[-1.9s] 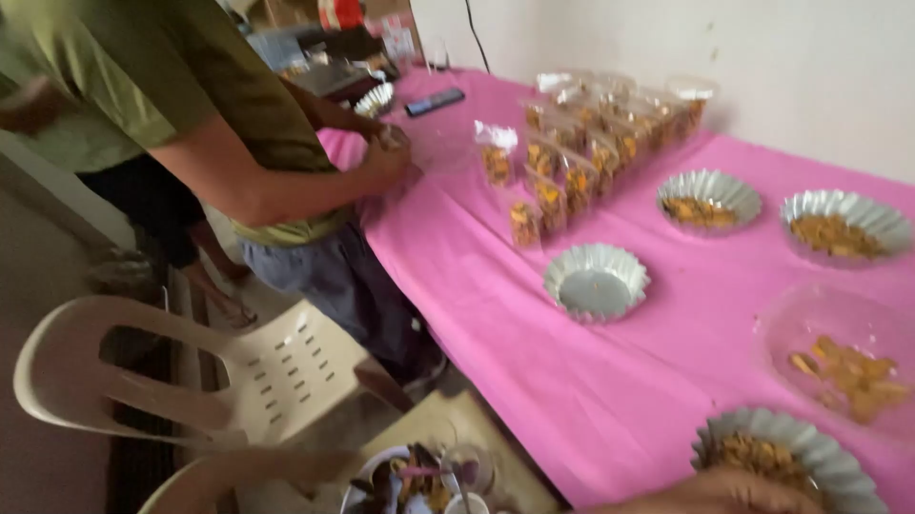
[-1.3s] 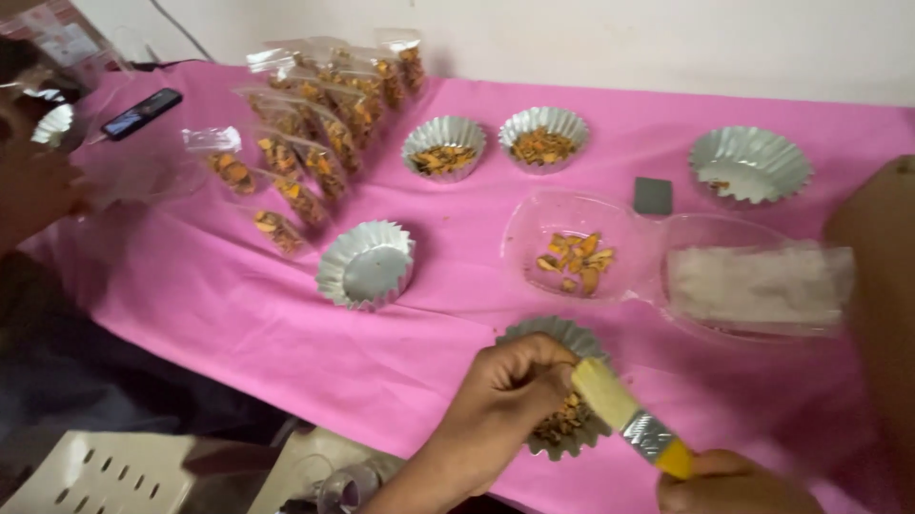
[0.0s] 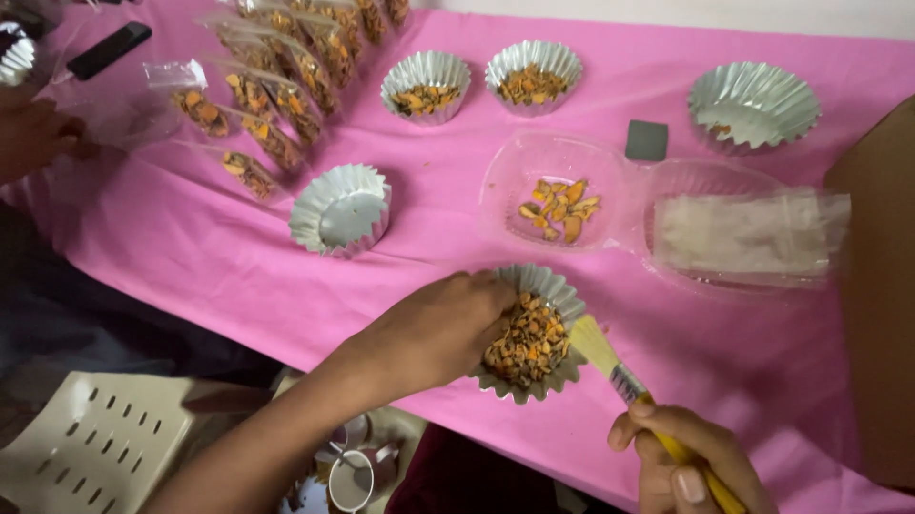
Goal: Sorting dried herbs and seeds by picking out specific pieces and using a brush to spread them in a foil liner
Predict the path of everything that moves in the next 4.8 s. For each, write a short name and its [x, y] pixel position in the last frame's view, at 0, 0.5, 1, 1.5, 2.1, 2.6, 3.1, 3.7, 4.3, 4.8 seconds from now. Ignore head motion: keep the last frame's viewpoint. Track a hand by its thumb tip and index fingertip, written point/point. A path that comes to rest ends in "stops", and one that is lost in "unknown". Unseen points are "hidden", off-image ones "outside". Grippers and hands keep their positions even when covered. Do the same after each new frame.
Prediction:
yellow-handled paintbrush: [652, 414] [659, 431] [659, 427] [659, 427] [657, 421] [614, 414] [619, 361] [599, 362] [644, 414] [656, 431]
dried orange herb piece: hidden hidden hidden hidden [514, 304] [509, 300] [523, 320] [547, 353] [518, 315] [521, 303]
left hand: [489, 321]/[494, 330] [524, 326]/[523, 326] [473, 310]/[515, 310] [468, 322]/[501, 322] [508, 306]/[500, 331] [516, 305]/[507, 334] [511, 372]/[568, 352] [547, 366]/[553, 384] [527, 324]/[518, 353] [518, 312]/[513, 339]
right hand: [684, 477]/[643, 415] [687, 476]/[647, 422] [688, 475]/[649, 423] [690, 476]/[651, 428] [699, 458]/[654, 391] [649, 455]/[631, 397] [603, 366]/[586, 348] [558, 370]/[557, 342] [669, 446]/[650, 384] [651, 438]/[624, 390]

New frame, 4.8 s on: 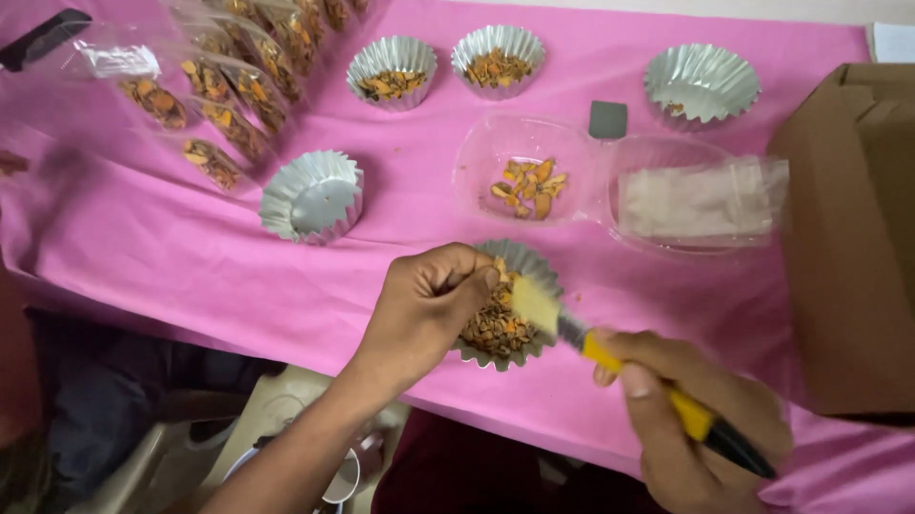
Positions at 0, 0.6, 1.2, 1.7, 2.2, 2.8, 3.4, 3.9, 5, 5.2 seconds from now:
yellow-handled paintbrush: [629, 367] [611, 359] [640, 358] [638, 366] [611, 358] [582, 354] [559, 318] [561, 331] [623, 366] [625, 366]
dried orange herb piece: hidden hidden hidden hidden [500, 274] [510, 299] [521, 327] [521, 341] hidden hidden
left hand: [496, 276]/[493, 302] [480, 181]/[504, 186] [475, 309]/[495, 308] [487, 279]/[480, 300] [487, 289]/[482, 301] [491, 290]/[485, 304] [514, 325]/[520, 328] [514, 335]/[520, 336] [509, 188]/[520, 195] [505, 163]/[520, 164]
right hand: [625, 374]/[598, 334] [620, 366]/[605, 339] [652, 361]/[652, 339] [645, 371]/[646, 348] [620, 362]/[610, 331] [595, 364]/[585, 333] [533, 324]/[525, 305] [547, 343]/[531, 329] [623, 370]/[612, 337] [626, 369]/[617, 339]

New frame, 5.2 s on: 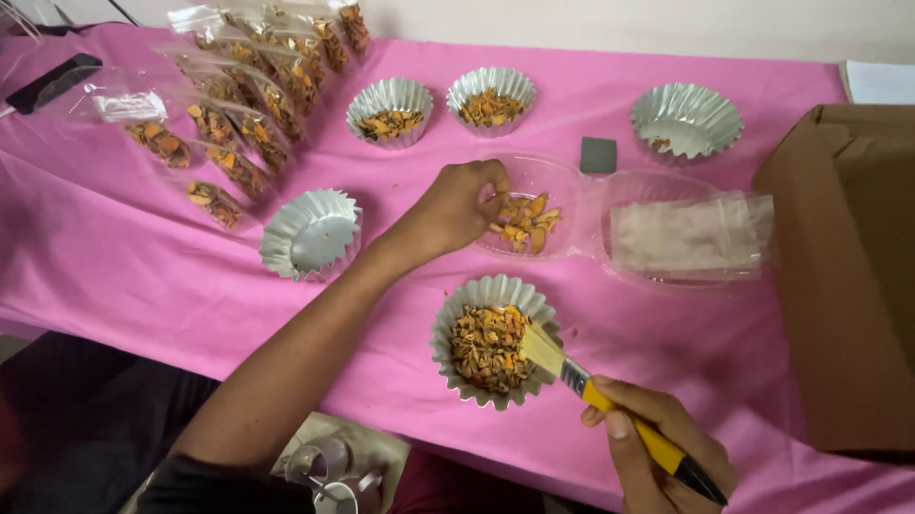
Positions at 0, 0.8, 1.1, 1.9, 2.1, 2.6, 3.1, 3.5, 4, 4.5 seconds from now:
yellow-handled paintbrush: [615, 408] [624, 402] [627, 406] [576, 409] [604, 415] [569, 353] [550, 362] [553, 360] [577, 372] [605, 422]
dried orange herb piece: hidden hidden hidden [488, 317] [492, 322] [513, 356] [510, 370] [512, 371] [513, 358] [501, 325]
left hand: [494, 203]/[509, 204] [449, 336]/[476, 332] [480, 308]/[472, 324] [489, 326]/[492, 341] [485, 326]/[484, 343] [504, 359]/[503, 380] [500, 372]/[499, 387] [504, 371]/[504, 384] [505, 374]/[492, 395] [506, 345]/[493, 366]
right hand: [616, 412]/[606, 381] [630, 406]/[626, 376] [629, 408]/[627, 376] [584, 425]/[567, 388] [604, 424]/[593, 384] [546, 373]/[539, 351] [521, 386]/[517, 361] [530, 379]/[523, 365] [549, 384]/[554, 345] [602, 435]/[591, 390]

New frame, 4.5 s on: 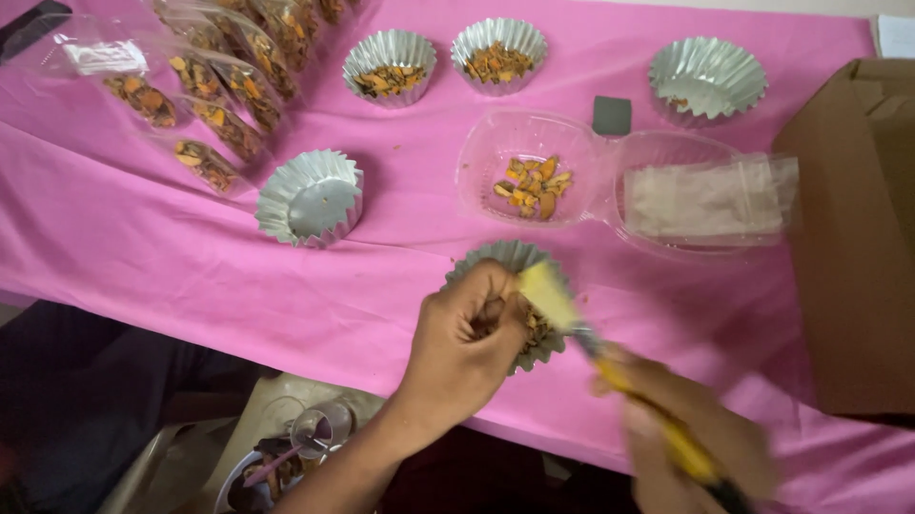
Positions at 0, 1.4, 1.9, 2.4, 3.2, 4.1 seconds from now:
yellow-handled paintbrush: [626, 383] [658, 383] [649, 374] [584, 396] [574, 339] [613, 385]
dried orange herb piece: hidden hidden [517, 265] [502, 278] [527, 343] [504, 282]
left hand: [521, 306]/[510, 327] [501, 292]/[508, 296] [514, 267]/[502, 290] [487, 284]/[486, 304] [525, 358]/[517, 343] [502, 297]/[497, 313]
right hand: [623, 396]/[613, 351] [665, 387]/[663, 353] [650, 379]/[649, 338] [592, 388]/[573, 361] [541, 351]/[535, 336] [621, 377]/[596, 389]

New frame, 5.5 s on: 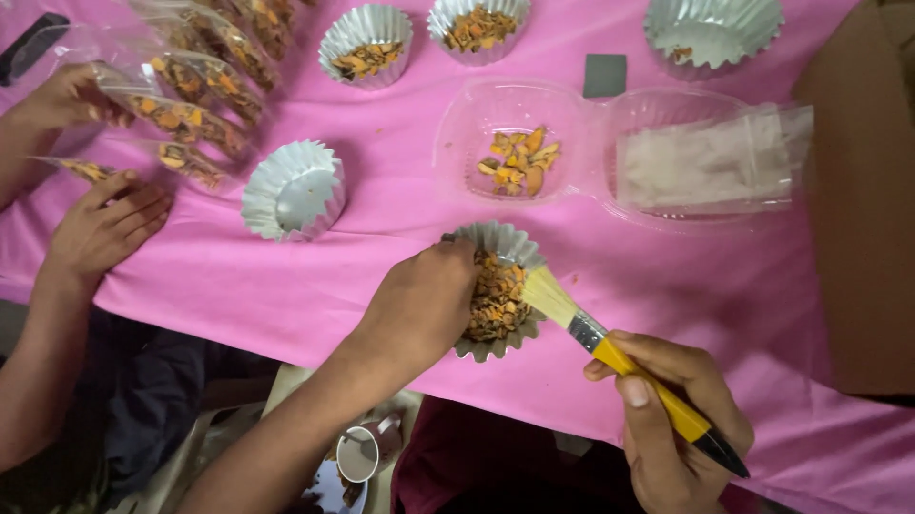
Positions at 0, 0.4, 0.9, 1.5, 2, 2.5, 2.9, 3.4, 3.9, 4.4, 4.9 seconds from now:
yellow-handled paintbrush: [631, 370] [628, 372] [628, 373] [622, 370] [618, 362] [552, 373] [567, 320] [556, 307] [568, 301] [572, 298] [566, 308]
dried orange herb piece: hidden hidden hidden [481, 267] [475, 275] [461, 276] [472, 290] [487, 318] [497, 317] [507, 315] [509, 315]
left hand: [444, 288]/[458, 279] [454, 265]/[457, 275] [431, 292]/[464, 284] [468, 266]/[466, 277] [463, 278]/[462, 294] [454, 281]/[458, 296] [461, 294]/[461, 313] [479, 318]/[481, 336] [476, 322]/[480, 337] [491, 325]/[496, 338] [500, 325]/[498, 339]
right hand: [633, 380]/[627, 341] [634, 384]/[624, 345] [631, 383]/[622, 345] [624, 379]/[616, 342] [620, 376]/[612, 339] [562, 390]/[543, 354] [553, 337]/[526, 317] [503, 329]/[505, 305] [519, 318]/[521, 301] [523, 316]/[527, 294] [524, 326]/[522, 303]

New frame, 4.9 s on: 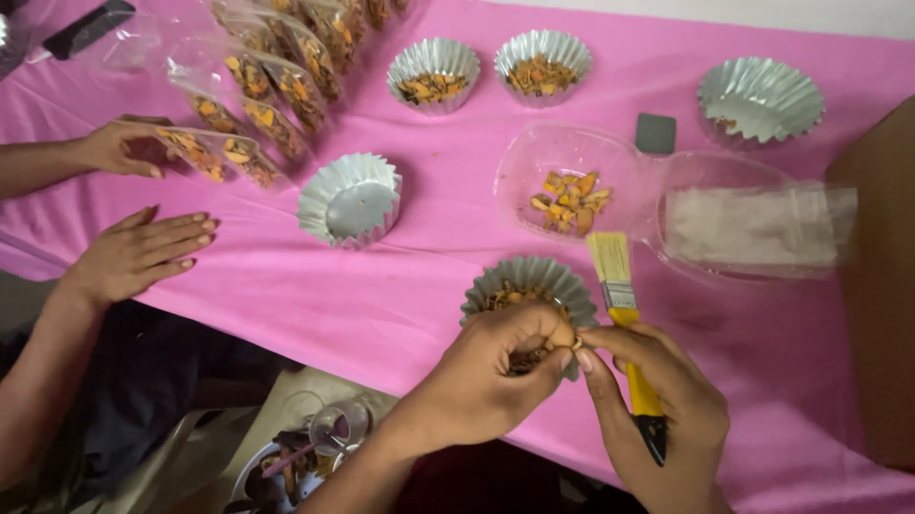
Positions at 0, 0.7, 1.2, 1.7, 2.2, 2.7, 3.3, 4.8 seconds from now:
yellow-handled paintbrush: [632, 343] [659, 407] [621, 401] [661, 408] [671, 415] [672, 415] [670, 414] [595, 314]
dried orange herb piece: [576, 343] [534, 295] [537, 280] hidden hidden hidden hidden hidden
left hand: [568, 352]/[569, 364] [525, 308]/[528, 314] [533, 295]/[541, 299] [547, 186]/[545, 193] [480, 307]/[517, 307] [475, 302]/[498, 307] [470, 313]/[505, 312] [528, 318]/[534, 325]
right hand: [586, 355]/[588, 333] [678, 429]/[637, 382] [636, 394]/[598, 381] [675, 424]/[654, 385] [691, 432]/[667, 390] [688, 428]/[664, 392] [686, 428]/[663, 392] [555, 335]/[558, 309]

